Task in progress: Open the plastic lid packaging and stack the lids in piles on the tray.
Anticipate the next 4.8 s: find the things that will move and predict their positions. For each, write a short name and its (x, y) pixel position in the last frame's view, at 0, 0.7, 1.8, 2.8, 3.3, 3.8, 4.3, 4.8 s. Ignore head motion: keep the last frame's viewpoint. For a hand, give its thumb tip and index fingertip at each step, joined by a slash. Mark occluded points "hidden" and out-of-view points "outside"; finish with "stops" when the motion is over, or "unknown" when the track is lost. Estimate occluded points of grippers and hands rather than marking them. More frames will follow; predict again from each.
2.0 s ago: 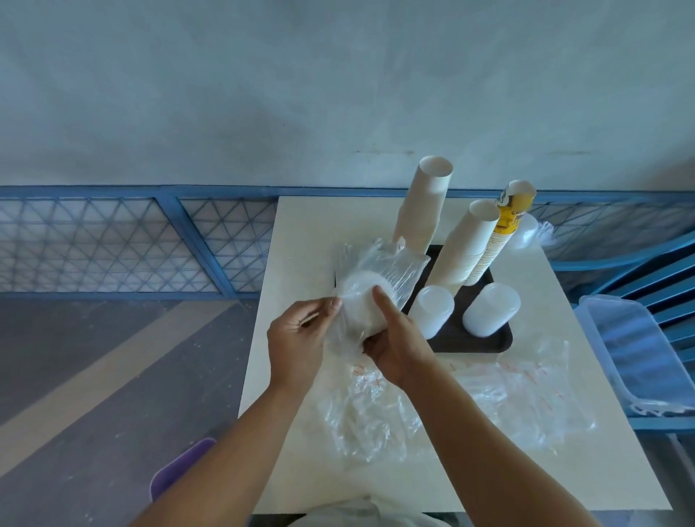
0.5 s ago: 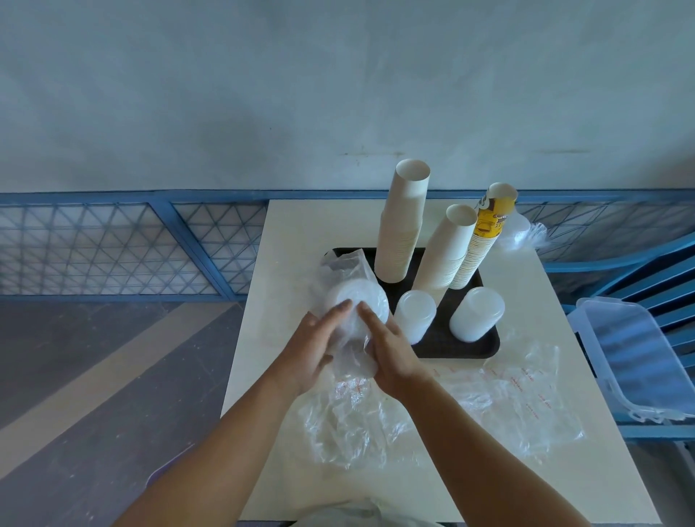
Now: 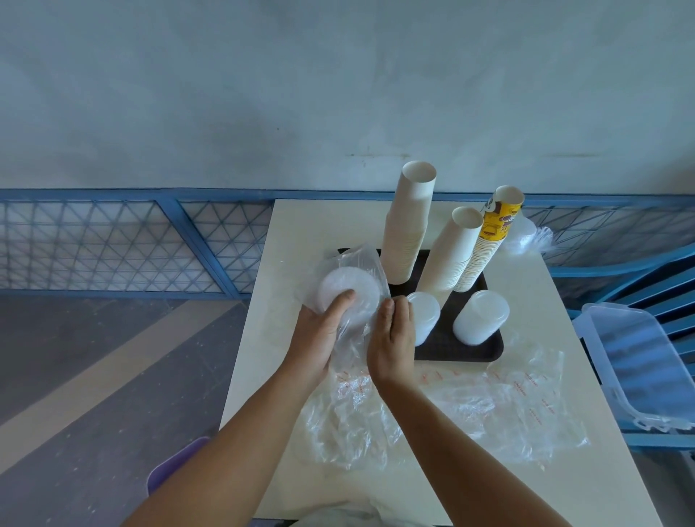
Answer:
clear plastic bag: (356, 321) (341, 342) (343, 338) (354, 349) (341, 351) (310, 363) (305, 344) (297, 349)
stack of white plastic lids: (349, 294) (345, 293) (350, 281) (358, 284) (344, 291) (316, 310) (289, 301) (291, 294)
left hand: (357, 291)/(353, 292) (358, 305)/(360, 291) (341, 309)/(354, 299) (344, 298)/(360, 299) (317, 305)/(341, 296) (318, 307)/(322, 303) (290, 299)/(298, 296) (292, 294)/(301, 293)
right hand: (388, 300)/(379, 319) (353, 290)/(353, 259) (360, 274)/(369, 246) (357, 281)/(376, 253) (339, 298)/(357, 259) (302, 341)/(330, 273) (331, 337)/(336, 343) (317, 340)/(327, 309)

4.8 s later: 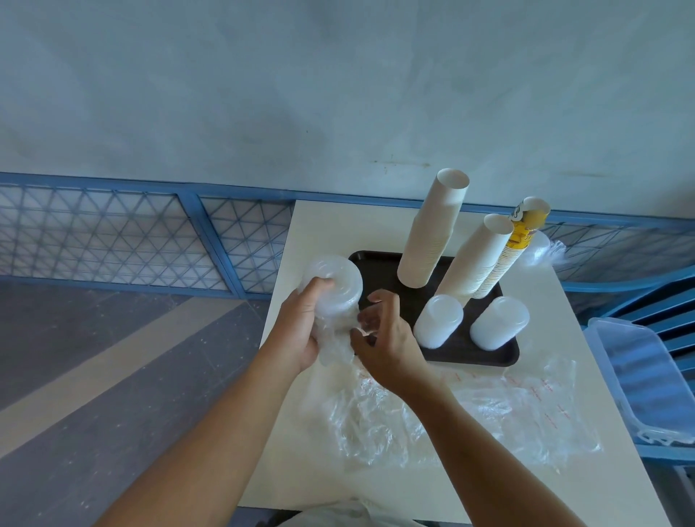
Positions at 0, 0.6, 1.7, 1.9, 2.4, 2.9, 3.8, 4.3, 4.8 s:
clear plastic bag: (337, 339) (329, 350) (321, 357) (321, 357) (321, 352) (329, 347) (318, 358) (325, 354) (335, 354)
stack of white plastic lids: (332, 286) (334, 301) (334, 299) (334, 298) (328, 299) (328, 297) (313, 316) (321, 313) (332, 314)
small batch of white plastic lids: hidden hidden hidden hidden (356, 291) (361, 281) (377, 327) (376, 325) (381, 325)
left hand: (335, 285)/(341, 286) (346, 295)/(337, 286) (334, 302)/(337, 296) (328, 304)/(336, 298) (324, 305)/(327, 294) (328, 299)/(329, 293) (321, 314)/(309, 303) (330, 308)/(316, 301) (340, 310)/(327, 302)
right hand: (357, 331)/(368, 302) (341, 333)/(320, 267) (338, 331)/(340, 265) (336, 329)/(341, 265) (340, 323)/(348, 262) (346, 307)/(355, 254) (373, 349)/(379, 306) (370, 345)/(376, 303) (378, 346)/(381, 307)

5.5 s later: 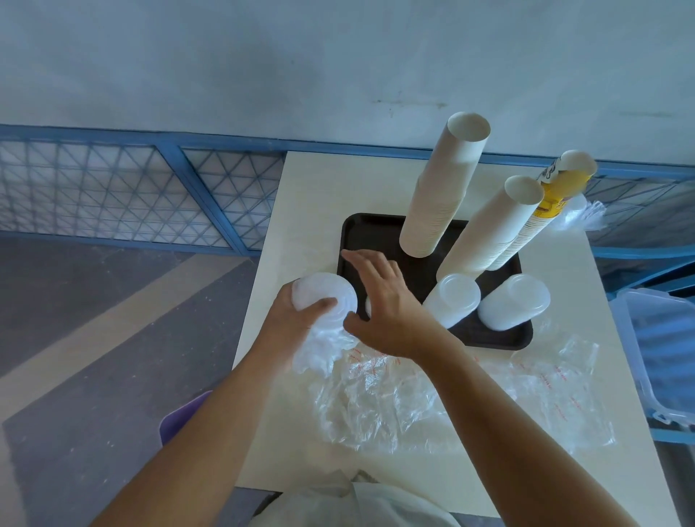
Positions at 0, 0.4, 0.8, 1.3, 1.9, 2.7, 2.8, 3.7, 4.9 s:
clear plastic bag: (321, 350) (314, 364) (295, 381) (275, 375) (286, 360) (302, 349) (303, 348) (303, 348) (311, 342)
stack of white plastic lids: (325, 299) (320, 306) (307, 318) (295, 315) (301, 303) (302, 302) (302, 302) (306, 303) (314, 298)
small batch of white plastic lids: hidden hidden hidden hidden hidden (313, 323) (319, 321) (367, 308) (365, 322)
left hand: (336, 297)/(315, 278) (343, 304)/(318, 277) (327, 333)/(315, 290) (274, 318)/(295, 320) (273, 299)/(283, 279) (307, 305)/(293, 273) (308, 305)/(296, 271) (305, 301)/(297, 272) (309, 297)/(299, 270)
right hand: (350, 311)/(348, 253) (320, 340)/(322, 266) (304, 353)/(309, 277) (287, 348)/(304, 268) (293, 340)/(314, 270) (322, 311)/(348, 267) (326, 309)/(351, 269) (371, 333)/(381, 283) (361, 305)/(368, 256)

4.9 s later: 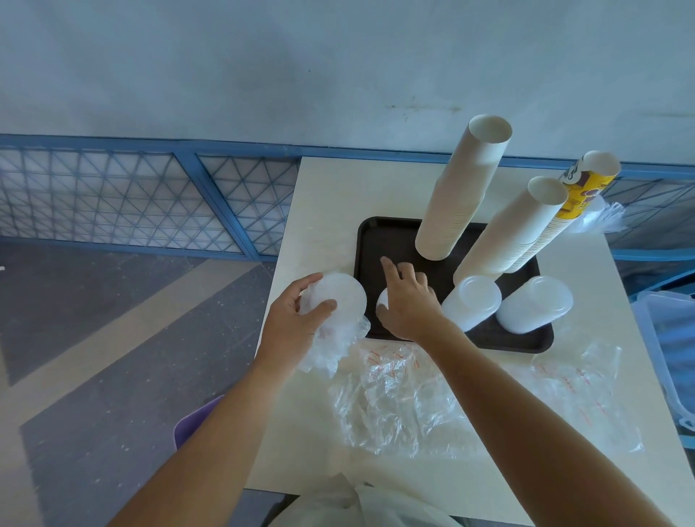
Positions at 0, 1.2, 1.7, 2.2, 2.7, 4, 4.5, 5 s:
clear plastic bag: (335, 343) (329, 351) (320, 351) (329, 337) (348, 333) (341, 319) stops
stack of white plastic lids: (337, 299) (345, 297) (344, 297) (360, 287) (382, 271) (389, 300) stops
left hand: (332, 298)/(322, 272) (325, 302)/(334, 270) (316, 304)/(327, 270) (341, 285)/(347, 283) (361, 303)/(371, 279) (343, 297)/(342, 268) stops
right hand: (381, 307)/(388, 258) (339, 326)/(350, 263) (333, 333)/(342, 262) (347, 323)/(354, 256) (365, 290)/(375, 252) (387, 330)/(390, 279) (371, 302)/(388, 270) (370, 303)/(395, 274)

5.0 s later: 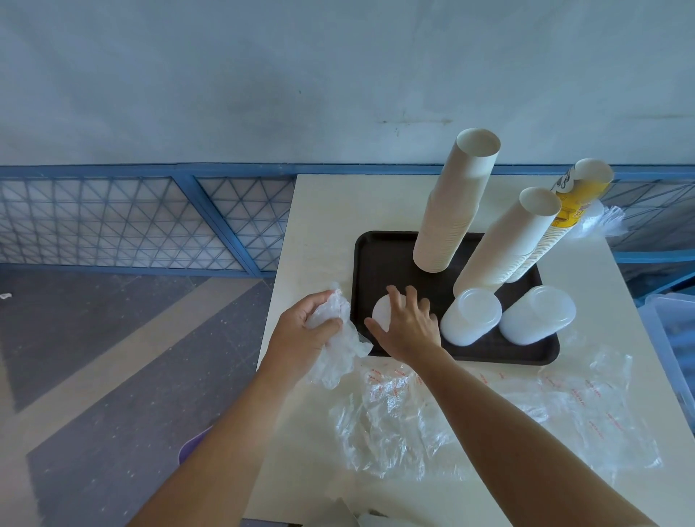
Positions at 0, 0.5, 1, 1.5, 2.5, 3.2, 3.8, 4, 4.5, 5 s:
clear plastic bag: (338, 342) (333, 342) (366, 334) (435, 353) (505, 382) (501, 391) (473, 411) (483, 420) stops
left hand: (340, 318)/(335, 289) (337, 322)/(330, 292) (392, 342)/(376, 301) (470, 409)/(461, 384) (536, 459)/(530, 441) (498, 416)/(502, 406) (450, 397)/(425, 397) (459, 411)/(420, 392) (472, 428)/(445, 392) (466, 431)/(443, 392)
right hand: (369, 320)/(393, 290) (389, 303)/(390, 285) (383, 351)/(380, 360) (486, 372)/(467, 374) (652, 393)/(645, 421) (642, 398)/(632, 410) (568, 401)/(574, 411) (566, 421)/(579, 408) (482, 429)/(477, 394) (535, 431)/(545, 393)

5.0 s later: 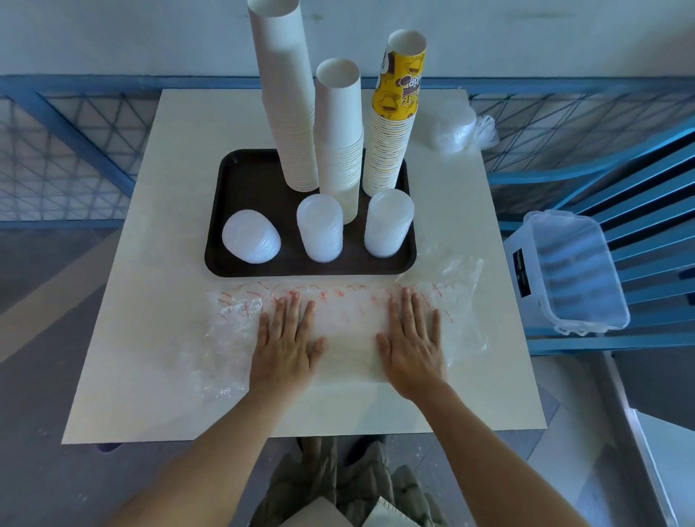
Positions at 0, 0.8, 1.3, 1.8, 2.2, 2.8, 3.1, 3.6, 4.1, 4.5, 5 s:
knotted bag of plastic lids: (454, 126) (454, 126) (454, 126) (454, 126) (454, 126) (497, 145) (500, 170) (313, 220) (208, 242) (197, 247) (174, 241)
left hand: (320, 340)/(304, 308) (305, 319)/(305, 297) (406, 239)/(398, 205) (499, 152)/(476, 129) (472, 150)/(453, 135) (496, 117)/(445, 130) (518, 143)/(474, 136) (298, 196)/(311, 203) (179, 222)/(208, 219) (172, 226)/(188, 217) (143, 222)/(165, 207)
right hand: (383, 333)/(398, 299) (401, 316)/(405, 290) (467, 245)/(470, 230) (479, 163)/(499, 124) (440, 155)/(446, 102) (482, 174)/(498, 118) (499, 209)/(523, 117) (423, 231)/(416, 225) (269, 252)/(267, 259) (261, 255)/(261, 271) (232, 247)/(236, 260)

